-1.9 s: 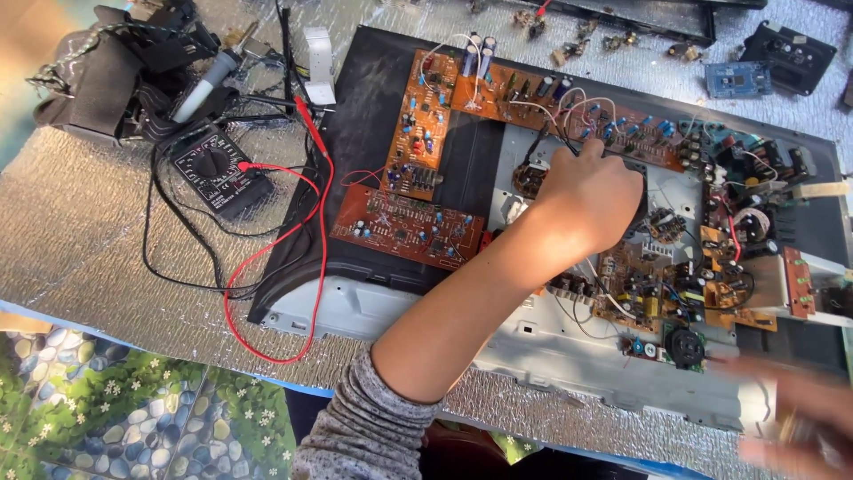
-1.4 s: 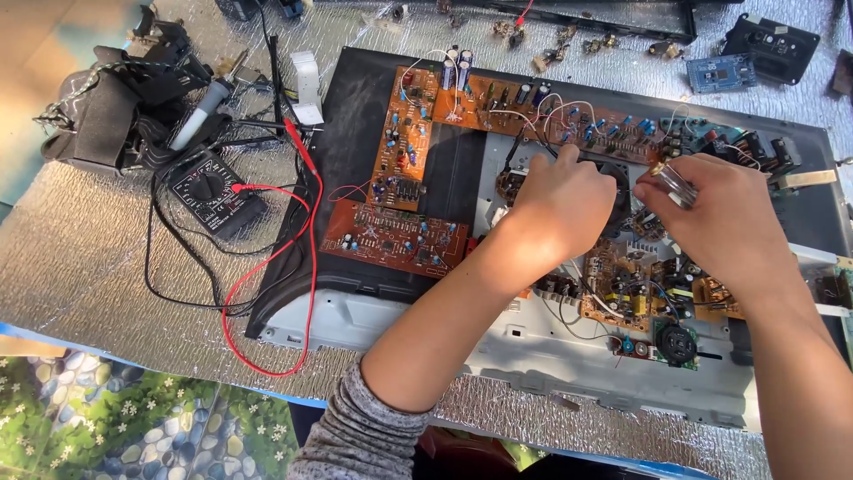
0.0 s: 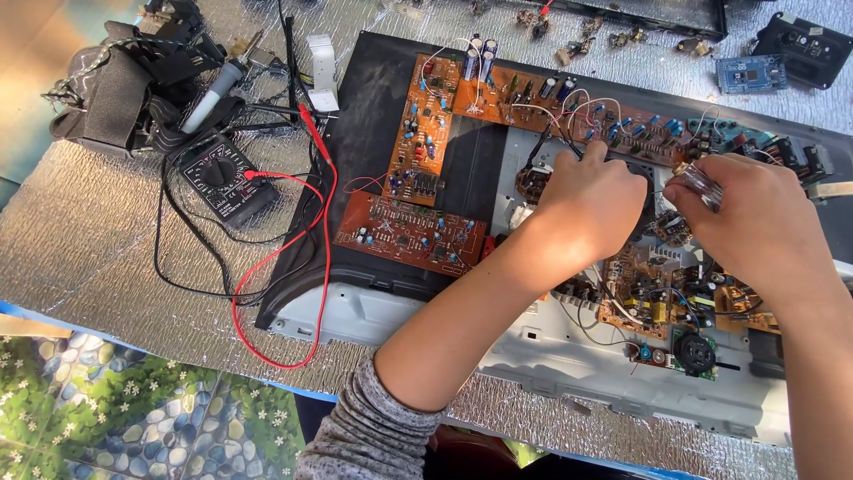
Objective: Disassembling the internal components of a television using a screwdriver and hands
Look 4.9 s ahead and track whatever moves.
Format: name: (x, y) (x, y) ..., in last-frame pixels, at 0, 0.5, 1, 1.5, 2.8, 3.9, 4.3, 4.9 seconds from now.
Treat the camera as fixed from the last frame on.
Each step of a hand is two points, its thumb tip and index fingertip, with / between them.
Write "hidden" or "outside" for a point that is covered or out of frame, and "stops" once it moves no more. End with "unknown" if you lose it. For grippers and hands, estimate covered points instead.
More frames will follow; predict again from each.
clear-handled screwdriver with brass cap: (705, 189) (735, 182) (695, 194) (694, 196) outside outside outside outside
left hand: (610, 207)/(607, 213) (607, 209)/(604, 216) (606, 209)/(602, 218) (600, 206)/(599, 211) (582, 196)/(611, 176) (593, 208)/(609, 203) (574, 198)/(582, 189) (597, 220)/(661, 186)
right hand: (679, 190)/(699, 192) (704, 185)/(721, 178) (678, 196)/(686, 187) (681, 194)/(684, 170) outside outside outside outside

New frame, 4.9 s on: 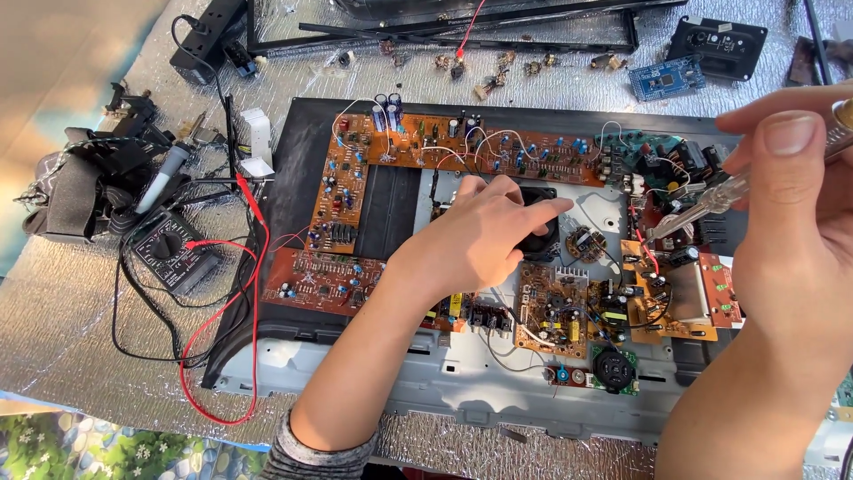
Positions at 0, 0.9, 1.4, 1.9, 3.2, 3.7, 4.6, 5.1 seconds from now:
clear-handled screwdriver with brass cap: (736, 188) (726, 191) (725, 191) (726, 190) (729, 190) (624, 211) (611, 214) (614, 215)
left hand: (511, 245)/(564, 205) (510, 234)/(564, 199) (513, 234)/(554, 203) (506, 240)/(543, 206) (497, 243)/(525, 203) (495, 240)/(506, 213) (501, 242)/(495, 235) (505, 241)/(494, 235)
right hand: (783, 116)/(737, 126) (777, 123)/(732, 129) (776, 123)/(732, 129) (774, 121)/(730, 127) (774, 121)/(729, 126) (589, 199)/(631, 236) (571, 192)/(599, 218) (573, 191)/(596, 216)

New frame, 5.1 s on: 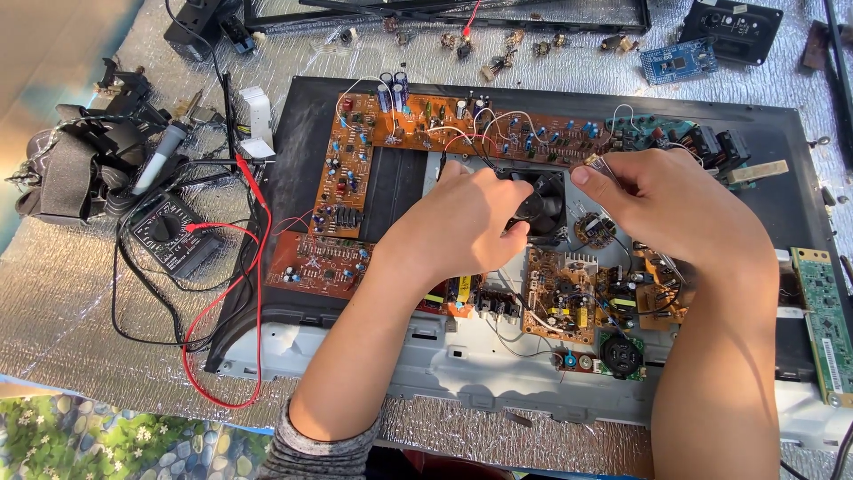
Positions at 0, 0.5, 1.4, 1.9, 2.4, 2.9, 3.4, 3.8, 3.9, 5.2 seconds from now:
left hand: (515, 227)/(504, 221) (514, 226)/(502, 220) (526, 227)/(512, 212) (529, 225)/(508, 206) (532, 226)/(512, 211) (534, 222)/(514, 199) (534, 223)/(517, 192) (530, 224)/(513, 199) (529, 226)/(517, 192) (530, 225)/(521, 179)
right hand: (587, 175)/(609, 202) (586, 175)/(610, 198) (586, 176)/(607, 197) (587, 174)/(620, 205) (586, 175)/(619, 207) (587, 176)/(624, 210) stops

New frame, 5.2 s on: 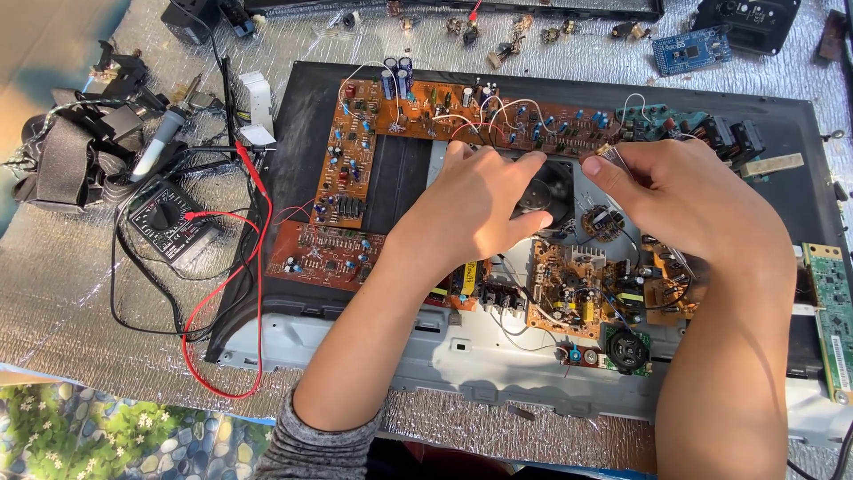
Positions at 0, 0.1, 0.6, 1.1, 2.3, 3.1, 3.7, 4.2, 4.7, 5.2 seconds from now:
left hand: (538, 216)/(529, 169) (539, 218)/(530, 167) (539, 216)/(523, 185) stops

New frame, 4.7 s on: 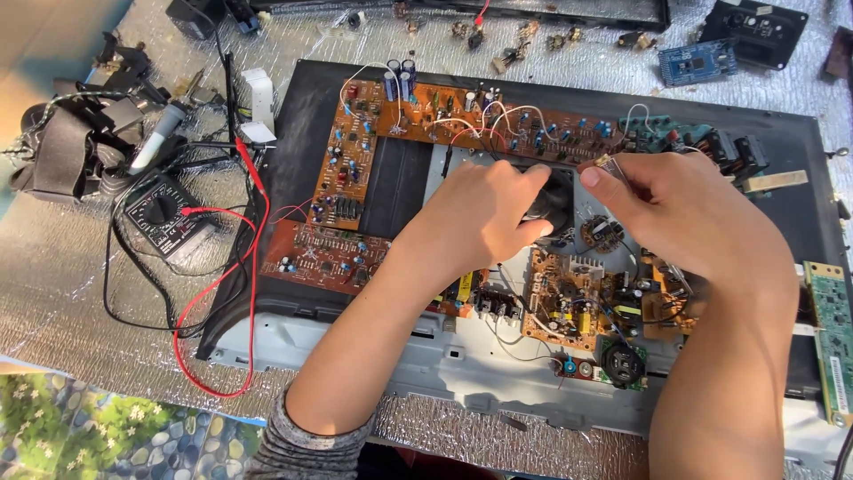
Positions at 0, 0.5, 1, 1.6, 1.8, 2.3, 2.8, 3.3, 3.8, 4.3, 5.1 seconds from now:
clear-handled screwdriver with brass cap: (641, 211) (640, 209) (640, 209) (636, 214) (636, 214) (637, 217) (724, 210) (762, 187) (663, 173) (635, 188) (597, 208)
left hand: (539, 225)/(523, 195) (538, 222)/(525, 189) (537, 224)/(522, 195) (537, 222)/(523, 187) (535, 223)/(522, 185) (536, 218)/(520, 179) (677, 266)/(660, 108) (744, 309)/(732, 157) (663, 305)/(600, 253) (635, 268)/(640, 186) (612, 300)/(539, 257)
right hand: (595, 176)/(637, 215) (598, 173)/(642, 221) (598, 178)/(635, 220) (589, 182)/(630, 224) (588, 181)/(637, 226) (590, 181)/(641, 233) (796, 156)/(753, 91) (742, 215)/(697, 122) (655, 194)/(629, 113) (540, 357)/(603, 131) (573, 254)/(565, 161)

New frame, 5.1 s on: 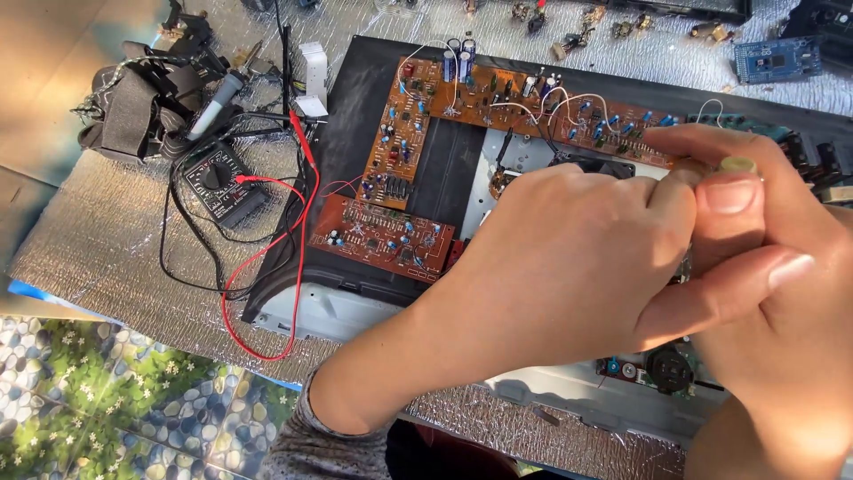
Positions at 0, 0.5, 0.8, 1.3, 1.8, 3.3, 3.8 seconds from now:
clear-handled screwdriver with brass cap: (720, 187) (650, 262) hidden hidden hidden hidden hidden
left hand: (766, 277)/(649, 235) (720, 259)/(644, 259) (653, 296)/(587, 304) (591, 325)/(582, 329) (598, 334)/(588, 349) (638, 344)/(629, 360) (619, 332)/(610, 347)
right hand: (669, 238)/(672, 139) (665, 263)/(629, 205) (650, 322)/(594, 284) (630, 316)/(579, 267) (635, 353)/(583, 274) (649, 374)/(597, 274) (642, 369)/(609, 281)

